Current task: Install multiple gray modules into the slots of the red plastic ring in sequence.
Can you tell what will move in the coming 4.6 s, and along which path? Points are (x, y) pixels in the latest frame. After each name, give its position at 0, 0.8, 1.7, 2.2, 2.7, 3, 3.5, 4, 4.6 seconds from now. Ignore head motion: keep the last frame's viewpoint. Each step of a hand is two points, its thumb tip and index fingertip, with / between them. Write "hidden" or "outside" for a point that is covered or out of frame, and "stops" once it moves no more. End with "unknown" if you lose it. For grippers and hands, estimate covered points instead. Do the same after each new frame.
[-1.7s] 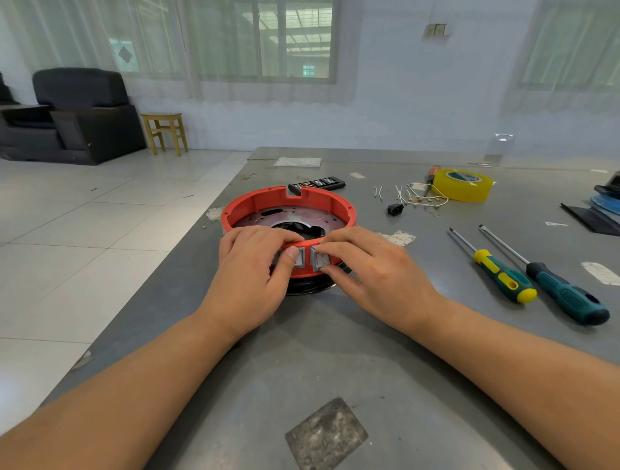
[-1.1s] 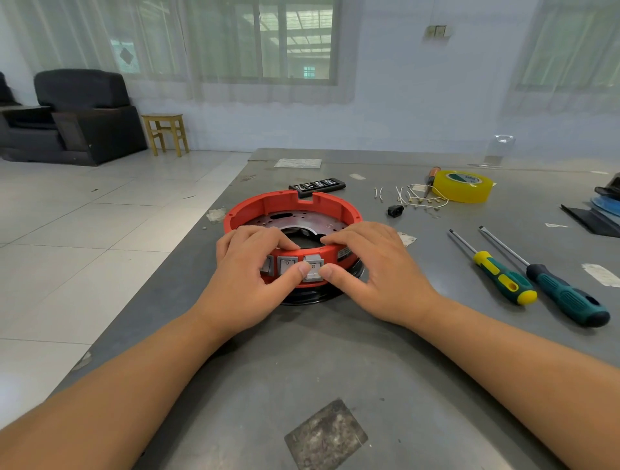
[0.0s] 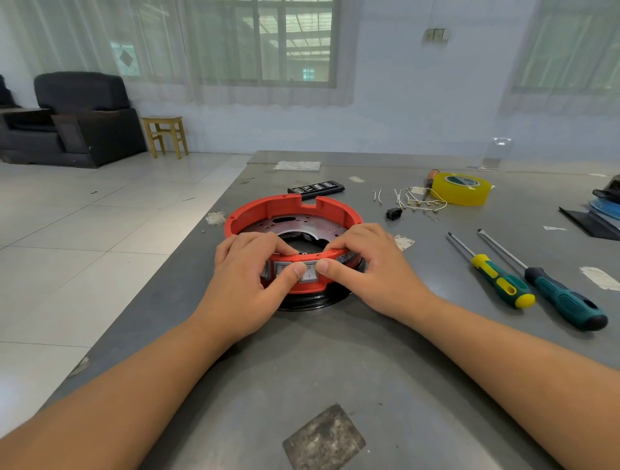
red plastic ring with metal plate and black base: (294, 244) (303, 252) (300, 264) (293, 246) (293, 239) (293, 237) (294, 239) (295, 241) (301, 245)
black power socket: (394, 213) (394, 213) (394, 213) (394, 213) (394, 213) (389, 212) (386, 232) (374, 293) (327, 264)
gray switch module: (309, 272) (287, 279) (273, 235) (264, 210) (274, 206) stops
left hand: (297, 264)/(295, 255) (277, 256)/(276, 264) (245, 232)/(259, 249) (310, 259)/(311, 268) (298, 255)/(293, 262) (298, 255)/(294, 265) (298, 262)/(296, 264) (288, 261)/(288, 256) (293, 265)/(298, 256)
right hand: (319, 261)/(324, 255) (353, 266)/(354, 240) (355, 286)/(350, 238) (330, 279)/(337, 239) (386, 230)/(390, 217) (391, 217)/(392, 208) (376, 233)/(383, 229) (365, 297)/(361, 283) (330, 264)/(331, 249)

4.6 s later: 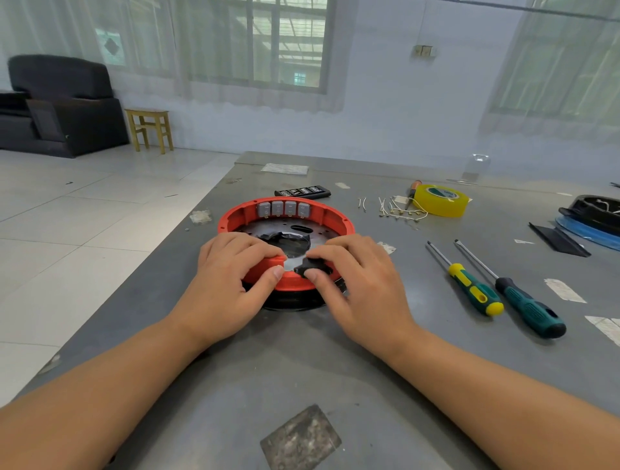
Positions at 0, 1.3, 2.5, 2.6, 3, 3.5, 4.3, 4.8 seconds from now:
black power socket: (312, 266) (295, 252) (294, 258) (295, 258) (296, 259) stops
left hand: (278, 266)/(283, 258) (282, 264)/(285, 249) (280, 266)/(281, 254) (286, 267)/(284, 250) (286, 303)/(292, 245) (285, 296)/(290, 250) (284, 294)/(289, 256) (291, 299)/(285, 248)
right hand: (314, 267)/(316, 253) (307, 260)/(305, 238) (309, 263)/(308, 249) (308, 264)/(307, 250) (303, 294)/(305, 241) (304, 288)/(305, 248) (302, 287)/(302, 253) (335, 242)/(353, 220)

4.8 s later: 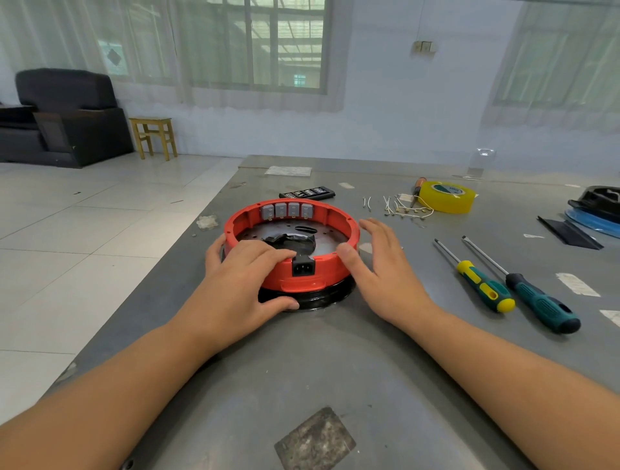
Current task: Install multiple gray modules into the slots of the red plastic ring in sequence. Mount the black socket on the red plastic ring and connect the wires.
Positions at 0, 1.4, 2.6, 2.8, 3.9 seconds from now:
red plastic ring with metal plate and black base: (293, 248) (285, 180) (279, 176) (278, 177) (267, 192)
black power socket: (303, 266) (301, 235) (295, 229) (293, 230) (281, 251)
short white wire with brass terminals: (364, 203) (364, 203) hidden hidden (323, 277)
gray switch module: (268, 212) (265, 125) (264, 125) (262, 125) (248, 132)
left hand: (299, 302)/(291, 251) (287, 224)/(269, 225) (278, 215)/(259, 218) (277, 215)/(257, 218) (261, 235)/(240, 237)
right hand: (341, 244)/(358, 221) (353, 223)/(355, 220) (342, 220)/(356, 211) (340, 236)/(349, 222) (341, 278)/(343, 283)

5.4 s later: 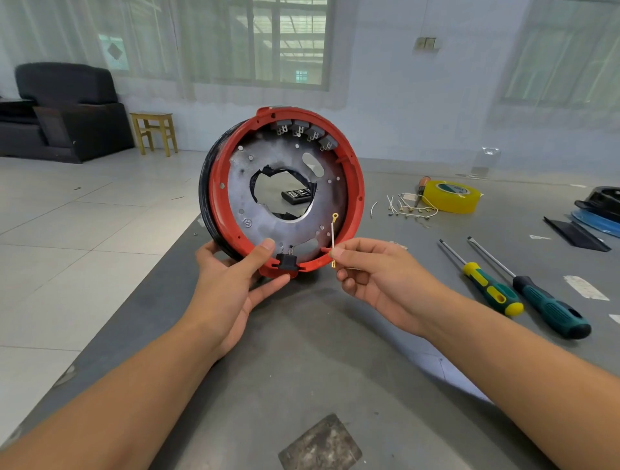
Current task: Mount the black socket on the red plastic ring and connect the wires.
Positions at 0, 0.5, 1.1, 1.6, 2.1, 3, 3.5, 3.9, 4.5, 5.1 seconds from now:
red plastic ring with metal plate and black base: (282, 192) (309, 197) (320, 198) (322, 199) (324, 199) (298, 191) (285, 180) (286, 177) (285, 179) (279, 187)
black power socket: (288, 262) (312, 277) (317, 281) (318, 282) (318, 283) (302, 267) (294, 241) (294, 238) (294, 239) (296, 256)
short white wire with brass terminals: (333, 239) (333, 238) (337, 237) (335, 240) (330, 244) (306, 237) (296, 213) (296, 210) (295, 213) (296, 227)
gray switch module: (283, 128) (312, 131) (333, 135) (336, 137) (341, 138) (303, 128) (283, 123) (284, 124) (283, 123) (278, 125)
left hand: (271, 243)/(237, 233) (298, 263)/(261, 237) (307, 271)/(265, 239) (308, 271)/(268, 240) (308, 272)/(268, 240) (288, 252)/(250, 235) (281, 228)/(249, 221) (280, 223)/(249, 214) (279, 223)/(250, 216) (281, 241)/(244, 235)
right hand: (330, 256)/(331, 256) (330, 253)/(330, 261) (336, 259)/(336, 250) (329, 259)/(333, 258) (326, 261)/(329, 258) (373, 253)/(372, 242) (361, 237)/(362, 231) (376, 214)/(380, 219) (376, 216)/(377, 219) (371, 243)/(367, 250)

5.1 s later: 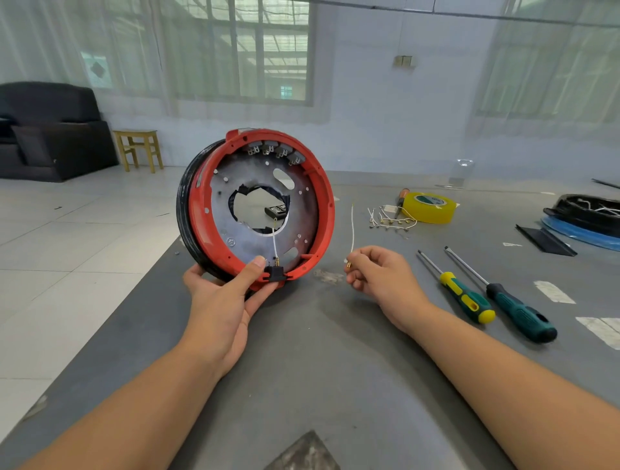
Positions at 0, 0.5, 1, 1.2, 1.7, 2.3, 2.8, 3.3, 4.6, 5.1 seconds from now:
red plastic ring with metal plate and black base: (257, 206) (262, 209) (268, 209) (272, 210) (278, 210) (287, 209) (294, 211) (300, 210) (304, 210) (284, 218)
black power socket: (276, 273) (279, 275) (282, 278) (283, 279) (285, 281) (290, 284) (295, 282) (298, 285) (299, 286) (283, 275)
short white wire with brass terminals: (275, 245) (277, 247) (282, 250) (284, 250) (288, 250) (295, 252) hidden hidden (306, 255) (289, 249)
longer white wire with brass terminals: (353, 233) (308, 233) (322, 228) (324, 226) (323, 226) (320, 214) (304, 225) (301, 224) (302, 231) (278, 233)
gray switch module: (254, 148) (259, 149) (268, 149) (274, 150) (283, 149) (296, 150) (305, 149) (317, 150) (323, 151) (274, 156)
left hand: (260, 260)/(224, 254) (261, 260)/(227, 251) (264, 261)/(226, 248) (267, 264)/(230, 249) (272, 268)/(233, 249) (279, 274)/(238, 248) (276, 268)/(244, 246) (281, 273)/(247, 246) (284, 273)/(247, 246) (259, 256)/(239, 256)
right hand: (349, 257)/(346, 264) (301, 262)/(301, 270) (303, 255)/(308, 256) (307, 253)/(310, 248) (308, 254)/(311, 245) (308, 249)/(309, 237) (299, 258)/(304, 246) (297, 257)/(303, 248) (293, 263)/(303, 250) (318, 284)/(326, 261)

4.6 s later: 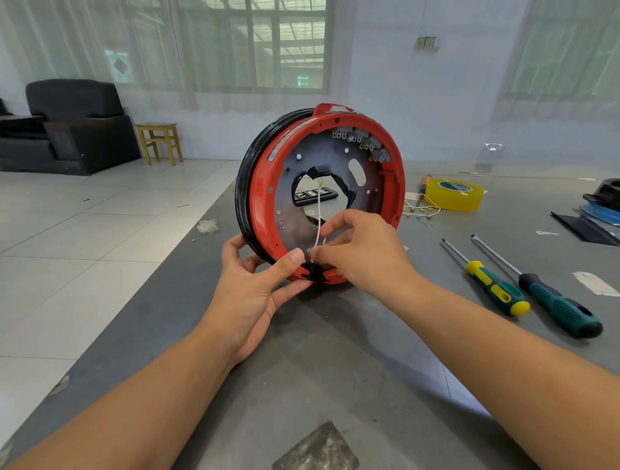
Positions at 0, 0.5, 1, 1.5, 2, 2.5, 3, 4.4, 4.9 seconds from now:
red plastic ring with metal plate and black base: (321, 196) (300, 204) (319, 251) (318, 269) (315, 270) (309, 267) (310, 270) (268, 275) (268, 275)
black power socket: (316, 272) (300, 261) (272, 275) (260, 275) (260, 278) hidden hidden hidden hidden
short white wire with brass terminals: (323, 242) (305, 237) (301, 260) (296, 266) (297, 266) (294, 258) hidden (245, 259) (245, 259)
longer white wire with brass terminals: (319, 217) (295, 220) (302, 245) (302, 258) (303, 257) (299, 252) (305, 255) (246, 261) (246, 261)
gray switch module: (341, 134) (289, 139) (328, 195) (337, 225) (339, 224) (340, 225) (350, 234) (336, 223) (336, 223)
left hand: (301, 258)/(263, 231) (274, 241)/(255, 242) (250, 231)/(266, 253) (251, 226)/(263, 268) (271, 253)/(278, 244) (277, 255)/(286, 233) (289, 268)/(289, 290) (413, 229)/(410, 218) (421, 221)/(420, 218)
right hand: (310, 249)/(321, 236) (336, 270)/(344, 247) (331, 299)/(340, 283) (314, 305)/(323, 288) (337, 291)/(338, 256) (327, 292)/(345, 263) (338, 307)/(357, 245) (443, 212)/(444, 206) (436, 211)/(446, 210)

